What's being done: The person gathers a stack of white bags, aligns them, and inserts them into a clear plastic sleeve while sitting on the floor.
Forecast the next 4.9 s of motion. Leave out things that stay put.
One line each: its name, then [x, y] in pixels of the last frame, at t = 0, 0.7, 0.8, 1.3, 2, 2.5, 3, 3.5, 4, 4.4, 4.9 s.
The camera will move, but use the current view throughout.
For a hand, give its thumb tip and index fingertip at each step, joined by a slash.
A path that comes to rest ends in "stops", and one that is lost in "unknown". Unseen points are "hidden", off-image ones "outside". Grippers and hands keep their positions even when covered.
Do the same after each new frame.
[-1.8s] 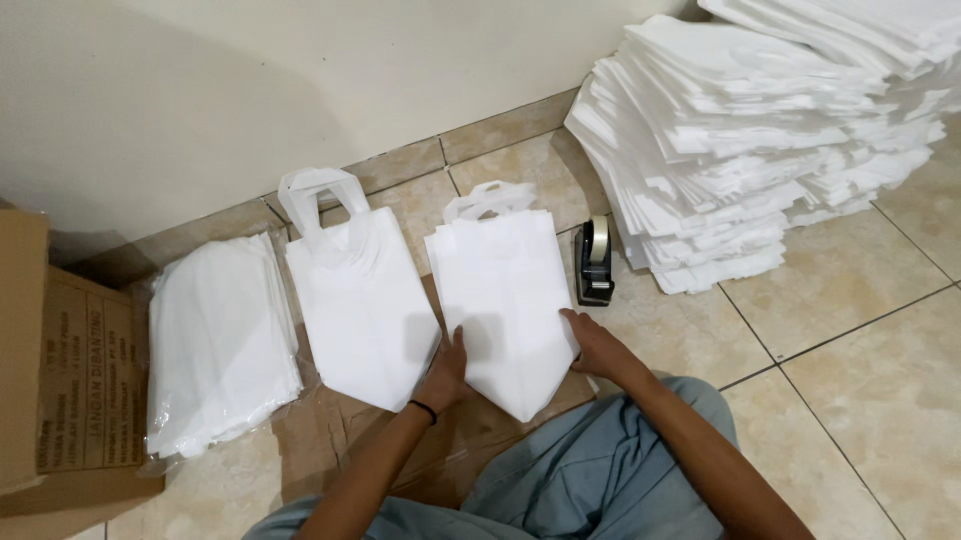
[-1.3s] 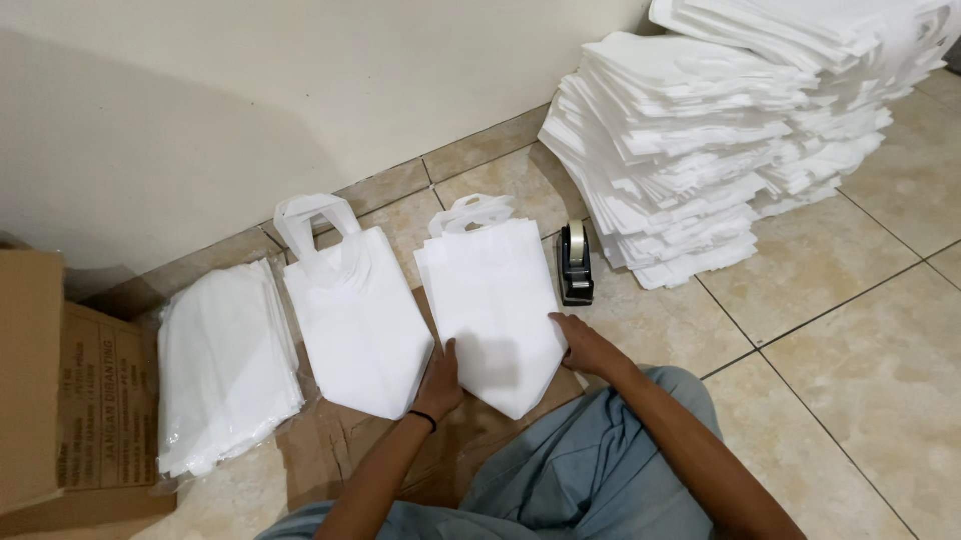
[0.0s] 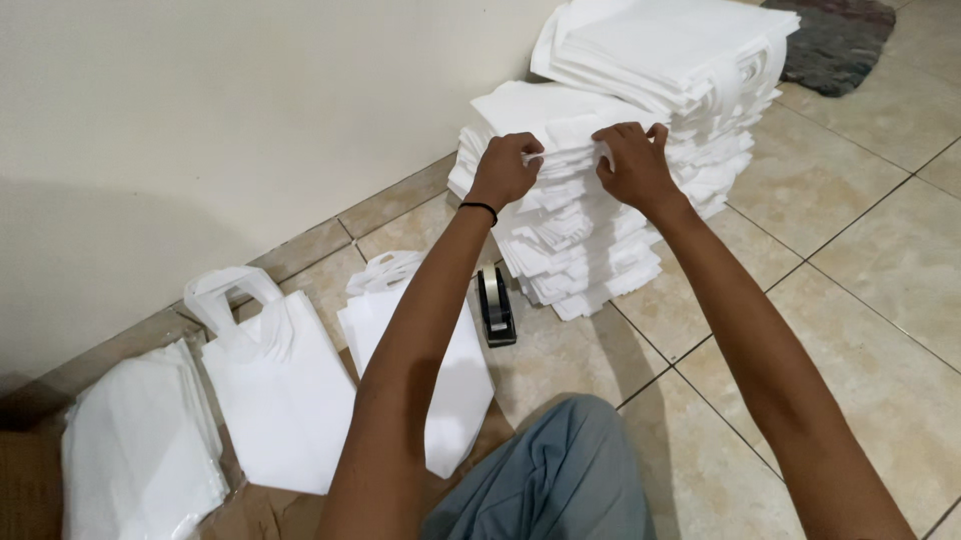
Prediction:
white bag with handles: [559, 117] [450, 446] [407, 456] [401, 448] [435, 437] [444, 394] [433, 378] [424, 375] hidden hidden hidden
left hand: [537, 161]/[542, 152] [348, 312]/[399, 264] [357, 371]/[355, 306] [337, 356]/[344, 342] [368, 366]/[368, 357] [363, 339]/[362, 331] [352, 315]/[339, 306] [388, 457]/[387, 393] [382, 447]/[383, 389] stops
right hand: [605, 163]/[594, 140] [377, 266]/[386, 255] [354, 277]/[367, 274] [411, 363]/[422, 359] [440, 299]/[467, 278] [436, 263]/[432, 265] [442, 294]/[439, 304] [498, 418]/[468, 356] [480, 417]/[464, 362] [481, 401]/[464, 361] [494, 391]/[464, 359]

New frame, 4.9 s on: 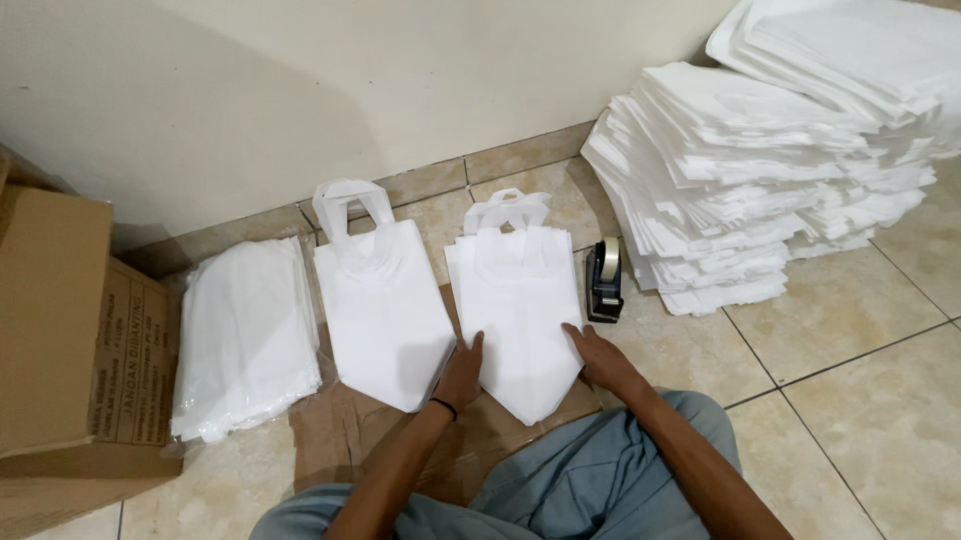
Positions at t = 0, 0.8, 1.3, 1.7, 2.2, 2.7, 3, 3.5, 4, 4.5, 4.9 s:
left hand: [467, 383]/[480, 333] [473, 381]/[468, 341] [517, 418]/[524, 389] [520, 398]/[519, 395] [515, 392]/[517, 396] [513, 385]/[510, 387] [513, 385]/[511, 387] [515, 388]/[514, 385] [517, 389]/[514, 387] [524, 403]/[516, 395] [519, 392]/[515, 393]
right hand: [584, 362]/[562, 322] [578, 376]/[577, 325] [537, 436]/[533, 408] [536, 399]/[537, 396] [534, 390]/[532, 385] [536, 407]/[537, 397] [531, 414]/[530, 411] [533, 409]/[534, 402] [547, 412]/[542, 408] [542, 393]/[540, 393] [544, 413]/[545, 403]

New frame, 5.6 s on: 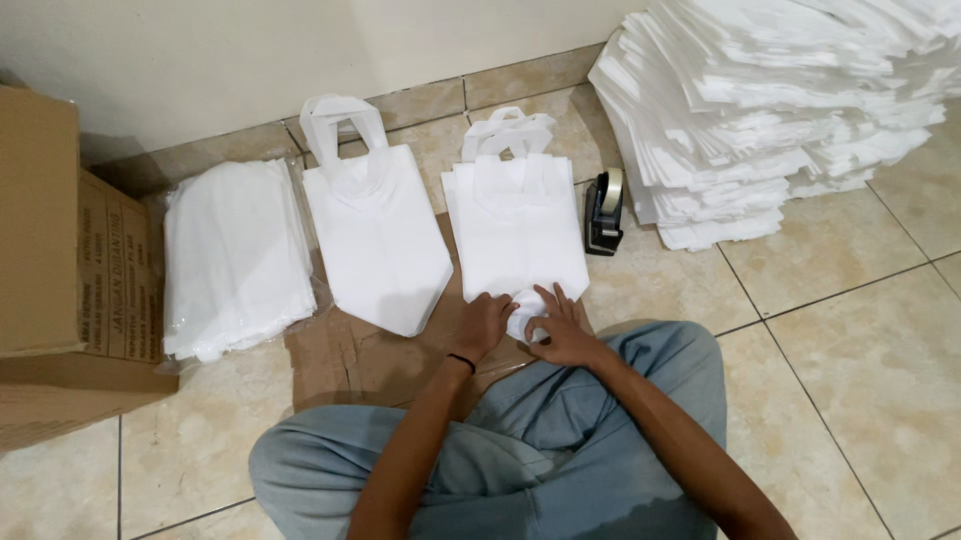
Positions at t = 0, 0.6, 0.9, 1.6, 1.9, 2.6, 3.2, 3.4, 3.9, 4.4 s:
left hand: [515, 303]/[507, 315] [516, 304]/[508, 312] [516, 304]/[507, 310] [516, 308]/[508, 312] [517, 308]/[508, 313] [515, 314]/[510, 314] [516, 329]/[513, 313] [512, 318]/[512, 316] [512, 313]/[510, 314] [513, 332]/[515, 321]
right hand: [527, 346]/[523, 340] [527, 338]/[517, 324] [526, 361]/[512, 364] [540, 334]/[538, 331] [538, 342]/[532, 334] [530, 328]/[535, 321] [529, 322]/[527, 320] [531, 341]/[531, 319] [543, 340]/[517, 310] [541, 340]/[531, 327]

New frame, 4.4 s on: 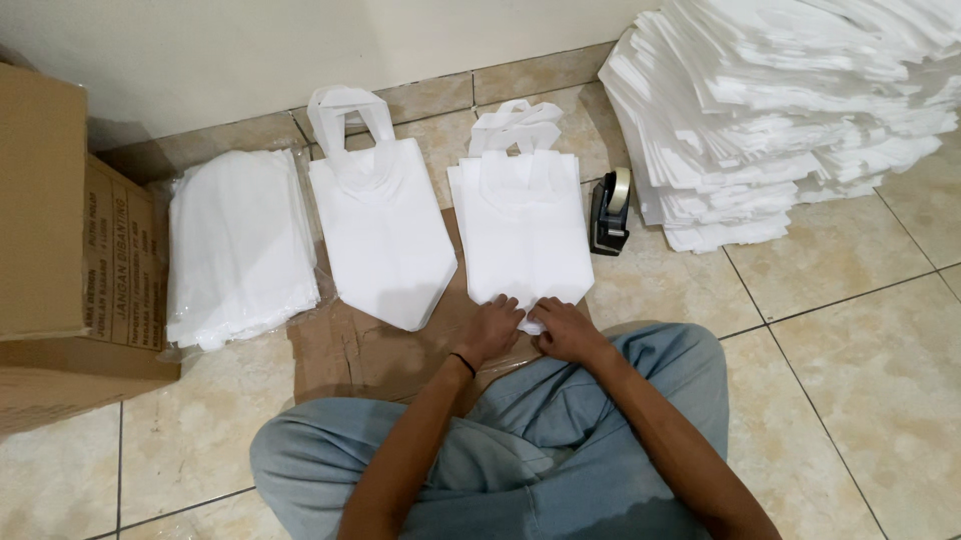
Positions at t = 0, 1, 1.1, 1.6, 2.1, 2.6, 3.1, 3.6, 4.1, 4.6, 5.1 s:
stack of white bags: [383, 231] [387, 228] [383, 230] [389, 232] [398, 249] [396, 271] [411, 289] stops
left hand: [516, 329]/[518, 317] [372, 272]/[342, 259] [365, 270]/[327, 257] [358, 277]/[334, 266] [365, 296]/[355, 281] [368, 309]/[363, 309] [367, 296]/[346, 310] [365, 304]/[351, 312] [368, 306]/[360, 313] [379, 309]/[360, 313] [374, 233]/[359, 195]
right hand: [543, 338]/[533, 324] [477, 282]/[477, 262] [445, 267]/[447, 241] [439, 246]/[457, 226] [452, 263]/[465, 243] [448, 281]/[464, 265] [421, 195]/[427, 179] [405, 184]/[411, 180] [419, 219]/[398, 204] [403, 229]/[404, 220] [407, 239]/[406, 233]

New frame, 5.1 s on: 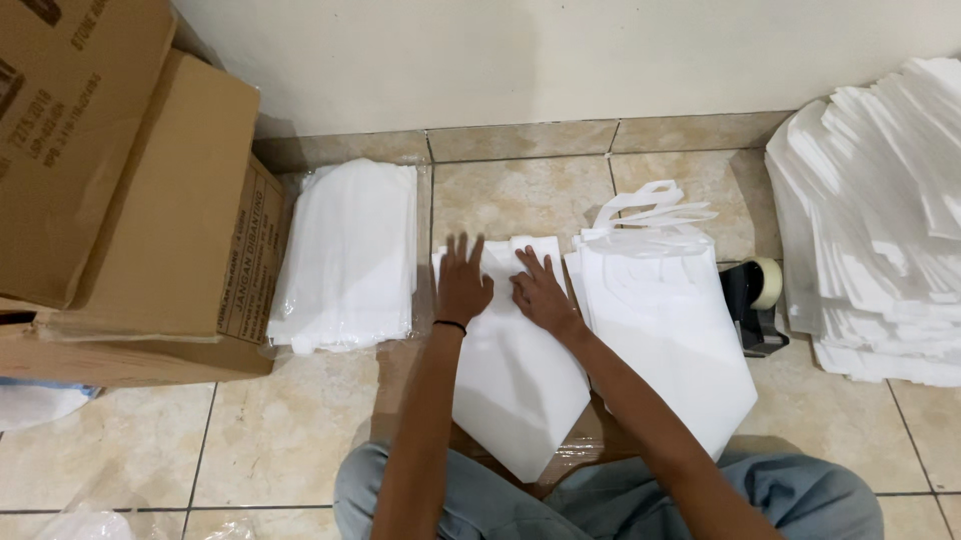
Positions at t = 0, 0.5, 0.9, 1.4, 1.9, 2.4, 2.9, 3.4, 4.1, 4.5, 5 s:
stack of white bags: [664, 330] [664, 330] [664, 330] [664, 330] [664, 330] [637, 294] [644, 299] [644, 305] [649, 324] [652, 339] [663, 426]
stack of white bags: [512, 353] [516, 354] [519, 355] [515, 359] [613, 411] [746, 372] [801, 373] [833, 378] [892, 364] [823, 166] [652, 290]
left hand: [485, 278]/[480, 236] [492, 284]/[476, 267] [492, 287]/[477, 279] [496, 290]/[481, 287] [509, 268]/[490, 242] [603, 279]/[554, 229] [564, 253]/[548, 220] [604, 263]/[566, 223] [633, 291]/[629, 255] [634, 295]/[625, 258] [615, 293]/[607, 259]
right hand: [514, 287]/[513, 280] [514, 262]/[527, 275] [521, 276]/[526, 241] [528, 295]/[523, 260] [720, 412]/[702, 348] [854, 377]/[864, 348] [952, 426]/[945, 395] outside outside [955, 177]/outside [702, 361]/[696, 357]

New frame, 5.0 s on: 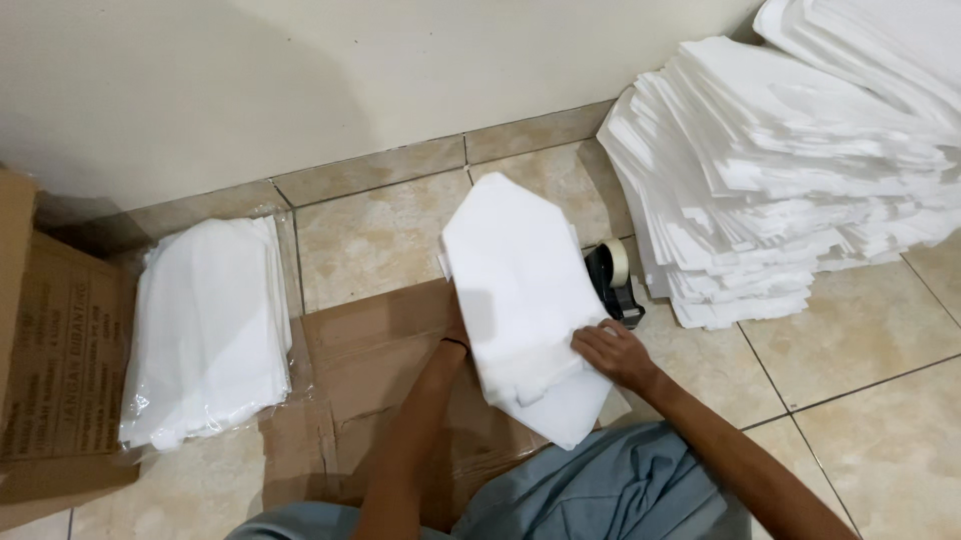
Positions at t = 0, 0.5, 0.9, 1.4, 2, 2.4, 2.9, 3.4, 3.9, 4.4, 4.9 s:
stack of white bags: [559, 408] [559, 408] [559, 408] [539, 326] [535, 329] [535, 330] [523, 335] [453, 374] stops
stack of white bags: [521, 288] [532, 311] [533, 316] [536, 312] [531, 316] [531, 318] [522, 324] [451, 369] stops
left hand: [494, 297]/[481, 266] [470, 277]/[468, 258] [439, 310]/[429, 295] [525, 371]/[490, 335] [508, 359]/[474, 344] [489, 340]/[460, 335] [486, 354]/[470, 347] [408, 393]/[382, 385] [382, 338]/[366, 328] [367, 333]/[350, 333] [383, 341]/[372, 333]
right hand: [579, 345]/[572, 342] [587, 376]/[583, 373] [584, 379]/[581, 376] [588, 395]/[587, 380] [584, 353]/[599, 334] [591, 324]/[607, 326] [588, 340]/[593, 327] [511, 365]/[528, 353] [482, 315]/[495, 298] [492, 300]/[504, 292] [497, 305]/[501, 296]

